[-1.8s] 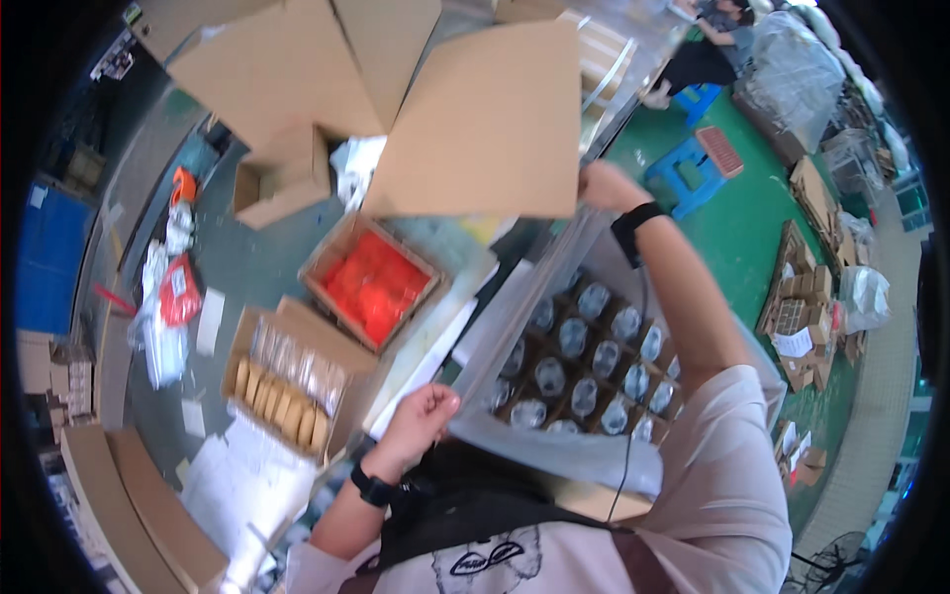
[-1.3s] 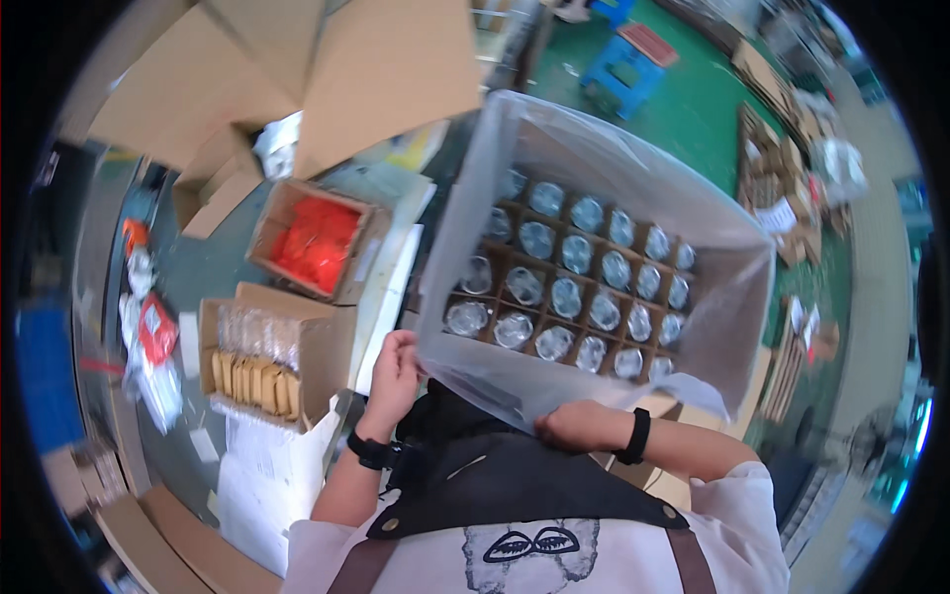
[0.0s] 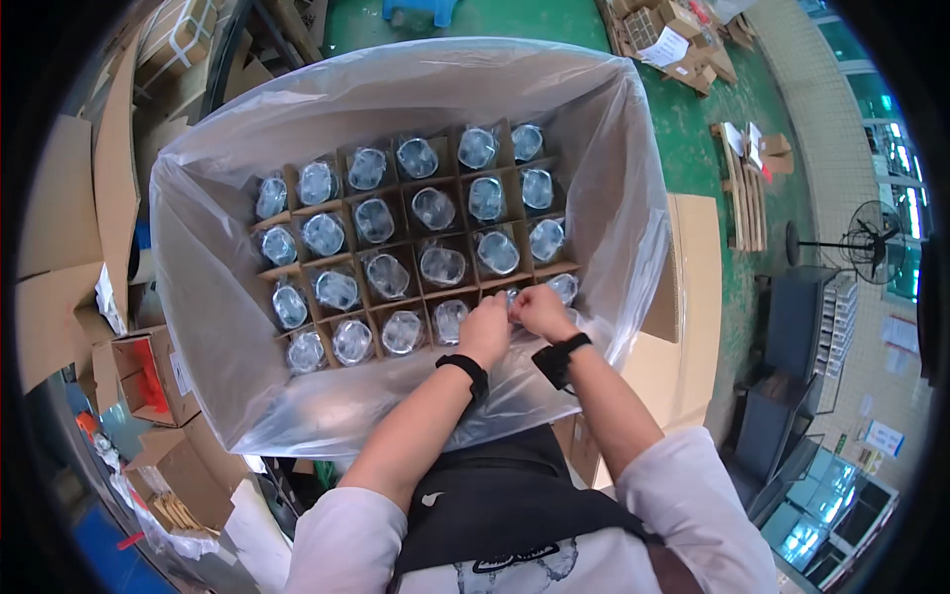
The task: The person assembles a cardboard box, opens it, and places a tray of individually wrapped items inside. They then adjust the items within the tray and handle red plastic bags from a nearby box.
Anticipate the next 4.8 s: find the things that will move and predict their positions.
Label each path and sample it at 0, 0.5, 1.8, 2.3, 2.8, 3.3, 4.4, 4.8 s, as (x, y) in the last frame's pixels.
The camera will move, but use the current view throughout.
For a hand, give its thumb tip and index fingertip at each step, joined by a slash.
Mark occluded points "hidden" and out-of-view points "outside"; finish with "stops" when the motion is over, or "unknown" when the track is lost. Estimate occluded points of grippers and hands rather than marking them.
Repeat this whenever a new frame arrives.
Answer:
left hand: (510, 327)/(505, 306) (484, 318)/(480, 311) (482, 326)/(464, 296) (528, 325)/(513, 303) (522, 167)/(519, 136) (515, 174)/(512, 166) (464, 151)/(457, 136) (473, 161)/(468, 135)
right hand: (511, 309)/(517, 311) (517, 312)/(532, 300) (571, 289)/(571, 287) (524, 141)/(524, 136) (539, 150)/(539, 153) (556, 132)/(554, 125) (473, 156)/(473, 154) (499, 135)/(502, 157)

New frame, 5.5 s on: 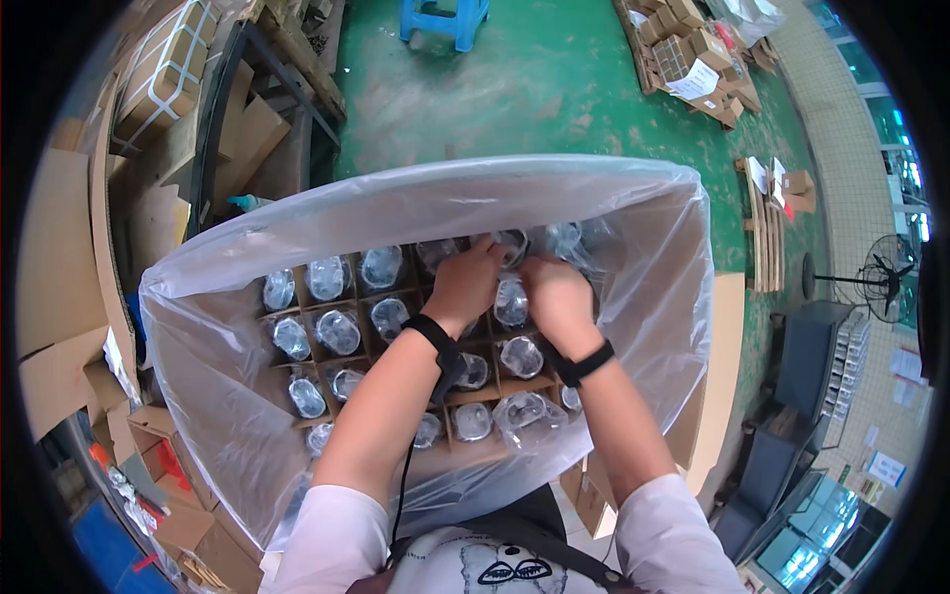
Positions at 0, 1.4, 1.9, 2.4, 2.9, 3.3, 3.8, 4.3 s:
left hand: (493, 273)/(506, 258) (426, 265)/(417, 263) (381, 282)/(371, 277) (388, 278)/(380, 261) (374, 268)/(373, 258) (359, 291)/(363, 268) (332, 293)/(324, 284) (317, 282)/(313, 288)
right hand: (536, 283)/(530, 278) (508, 236)/(511, 235) (456, 233)/(451, 231) (398, 261)/(408, 259) (419, 243)/(435, 224) (403, 302)/(420, 294) (459, 238)/(469, 225) (334, 282)/(341, 281)

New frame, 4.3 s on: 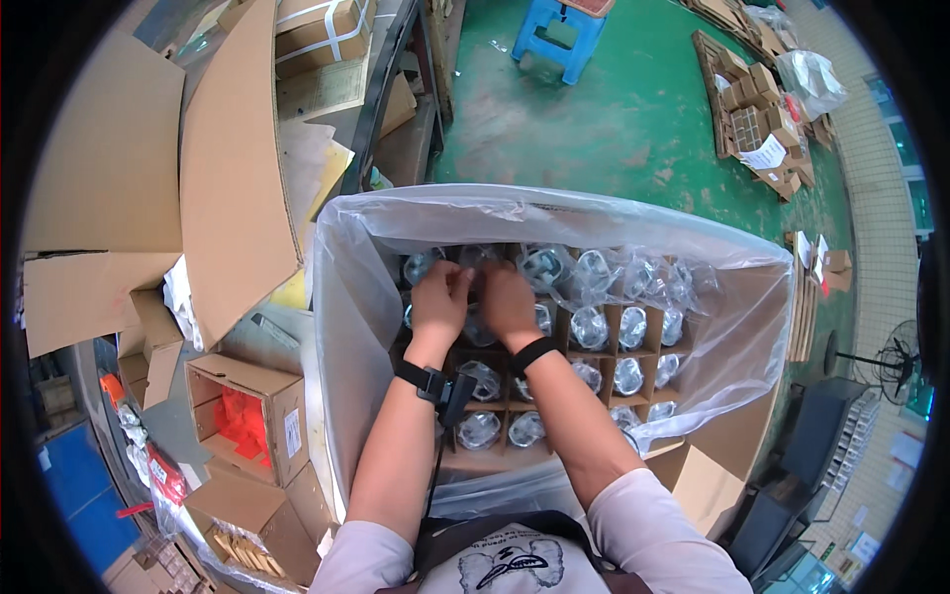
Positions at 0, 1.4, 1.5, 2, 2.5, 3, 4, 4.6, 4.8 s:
left hand: (469, 272)/(459, 277) (430, 271)/(424, 269) (429, 269)/(424, 271) (417, 283)/(410, 289) (422, 280)/(420, 284) (412, 280)/(420, 290) (426, 334)/(423, 335) (402, 360)/(415, 358) (400, 369)/(409, 369)
right hand: (483, 277)/(487, 277) (446, 302)/(449, 298) (438, 294)/(435, 287) (456, 247)/(464, 245) (454, 250)/(458, 242) (451, 257)/(459, 253) (436, 330)/(441, 329) (444, 327)/(456, 319) (460, 316)/(460, 314)

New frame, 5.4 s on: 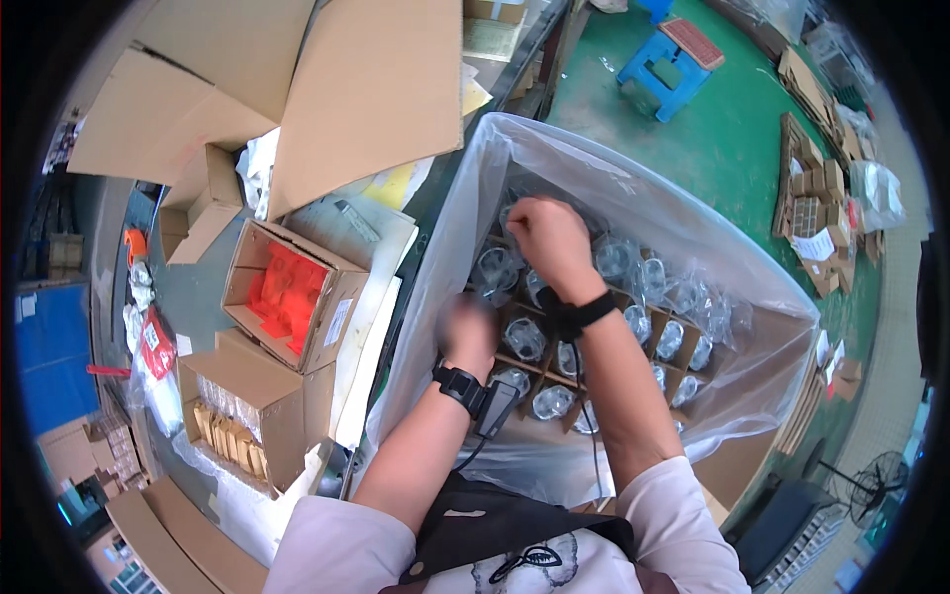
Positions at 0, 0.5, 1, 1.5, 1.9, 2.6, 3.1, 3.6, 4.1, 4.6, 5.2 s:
left hand: (481, 306)/(474, 301) (477, 254)/(496, 271) (501, 273)/(505, 284) (489, 289)/(490, 296) (548, 325)/(544, 309) (542, 304)/(534, 298) (508, 306)/(501, 283) (552, 244)/(558, 235) (585, 350)/(574, 322) (576, 334)/(561, 330) (599, 354)/(588, 337)
right hand: (521, 223)/(516, 220) (517, 306)/(508, 298) (506, 276)/(498, 273) (530, 251)/(526, 204) (554, 288)/(554, 291) (570, 294)/(584, 300) (566, 319)/(565, 314) (621, 325)/(624, 321) (600, 326)/(607, 326) (623, 323)/(630, 319) (615, 297)/(621, 306)

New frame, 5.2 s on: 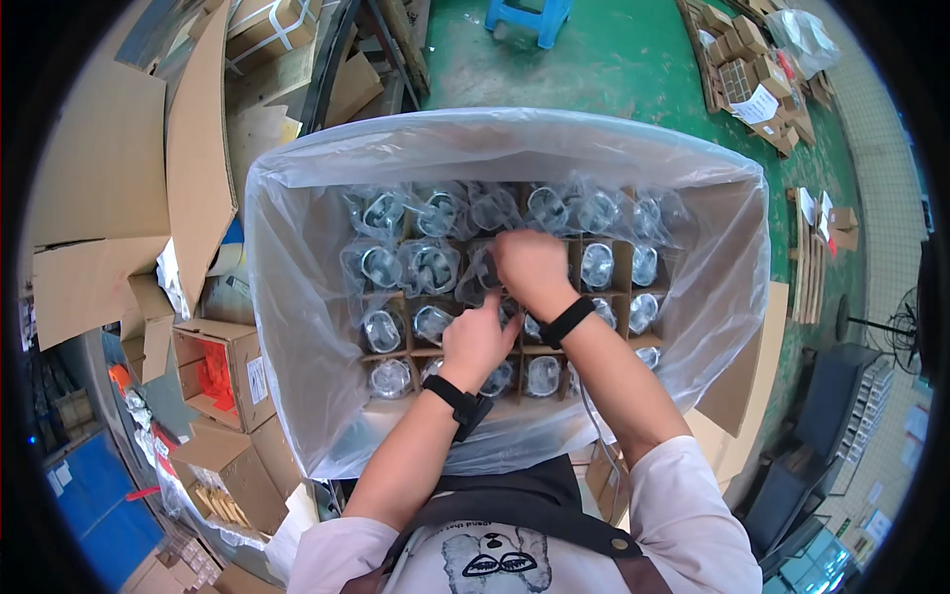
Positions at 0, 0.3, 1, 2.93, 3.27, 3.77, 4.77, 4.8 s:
left hand: (511, 314)/(495, 301) (518, 316)/(515, 311) (550, 285)/(540, 301) (599, 321)/(594, 298) (603, 288)/(592, 277) (591, 289)/(584, 272) (643, 310)/(634, 300) (645, 303)/(634, 301)
right hand: (497, 250)/(511, 256) (571, 261)/(569, 252) (581, 302)/(592, 293) (596, 274)/(598, 269) (634, 270)/(637, 250) (615, 303)/(609, 296) (652, 275)/(653, 275) (658, 281)/(660, 282)

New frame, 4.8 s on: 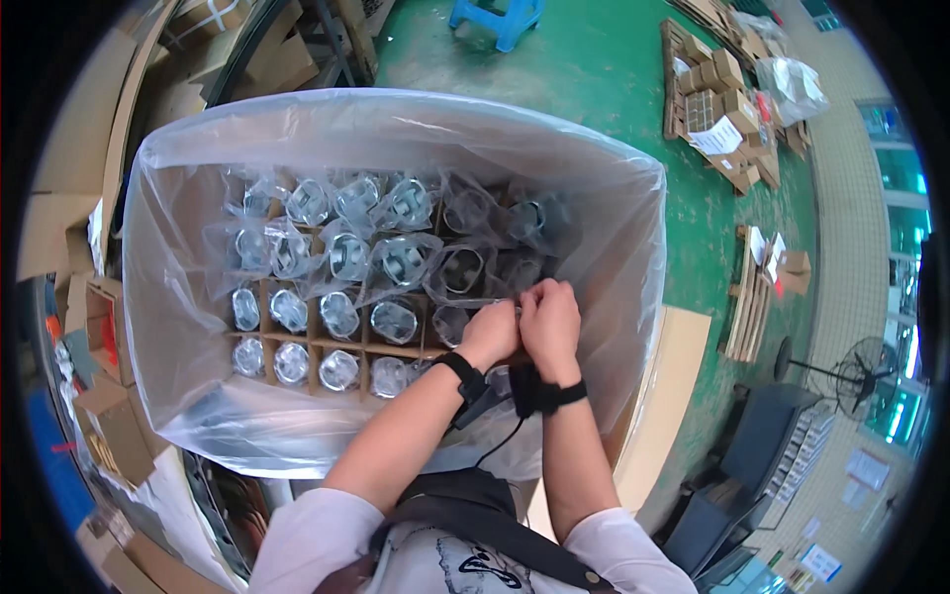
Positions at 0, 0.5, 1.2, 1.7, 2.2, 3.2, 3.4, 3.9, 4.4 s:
left hand: (521, 317)/(512, 312) (501, 276)/(509, 300) (506, 304)/(499, 292) (520, 311)/(508, 298) (537, 444)/(540, 424) (500, 339)/(496, 336) (501, 345)/(502, 330) (491, 331)/(485, 325) (508, 350)/(485, 330)
right hand: (533, 292)/(537, 294) (528, 275)/(533, 262) (524, 287)/(533, 267) (544, 275)/(542, 268) (541, 323)/(535, 323) (510, 325)/(513, 328) (518, 351)/(522, 354) (537, 353)/(543, 345) (530, 370)/(543, 351)

